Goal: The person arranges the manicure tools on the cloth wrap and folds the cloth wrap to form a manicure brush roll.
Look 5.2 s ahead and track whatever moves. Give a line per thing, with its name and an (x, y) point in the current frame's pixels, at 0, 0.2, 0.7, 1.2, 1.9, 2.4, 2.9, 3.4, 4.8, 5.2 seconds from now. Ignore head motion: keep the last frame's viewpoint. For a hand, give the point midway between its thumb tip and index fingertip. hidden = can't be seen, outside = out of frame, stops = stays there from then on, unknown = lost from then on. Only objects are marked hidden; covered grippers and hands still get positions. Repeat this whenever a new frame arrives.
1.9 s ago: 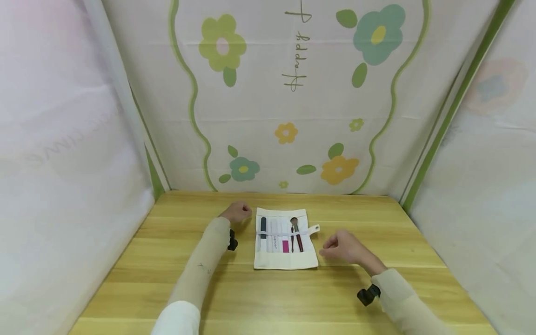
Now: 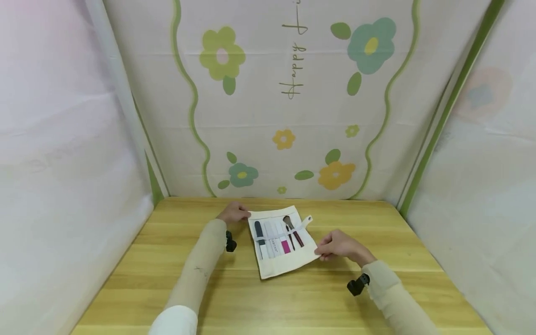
white cloth tool roll with manicure tools: (281, 242) (283, 244) (287, 246) (287, 248) (286, 253) (286, 252) (285, 252) (285, 250) (285, 243) (285, 242)
left hand: (247, 219) (246, 221) (240, 243) (244, 263) (249, 277) (248, 268) (251, 273) (251, 268) (256, 246) (259, 257)
right hand: (317, 255) (321, 252) (326, 238) (322, 225) (315, 225) (322, 248) (321, 275) (321, 273) (318, 247) (317, 246)

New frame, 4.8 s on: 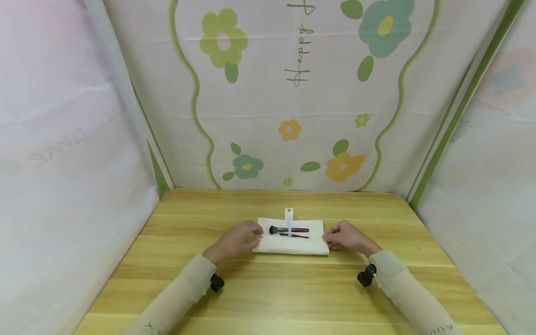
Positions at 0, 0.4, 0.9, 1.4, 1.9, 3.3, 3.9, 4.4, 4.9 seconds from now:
left hand: (261, 241) (264, 251) (264, 251) (262, 247) (262, 236) (280, 227) stops
right hand: (324, 241) (324, 240) (323, 249) (323, 248) (322, 239) (323, 229) (298, 211) (289, 212) (290, 213)

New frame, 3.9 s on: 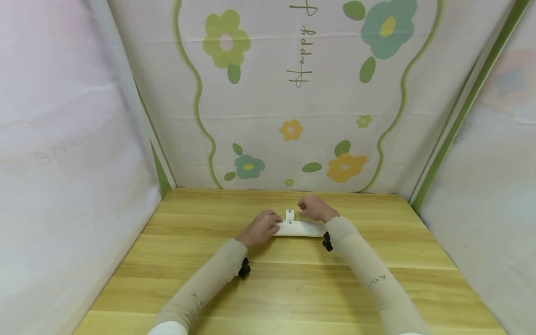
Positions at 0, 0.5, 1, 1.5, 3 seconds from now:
right hand: (299, 211) (290, 212) (291, 214) (291, 220) (289, 225)

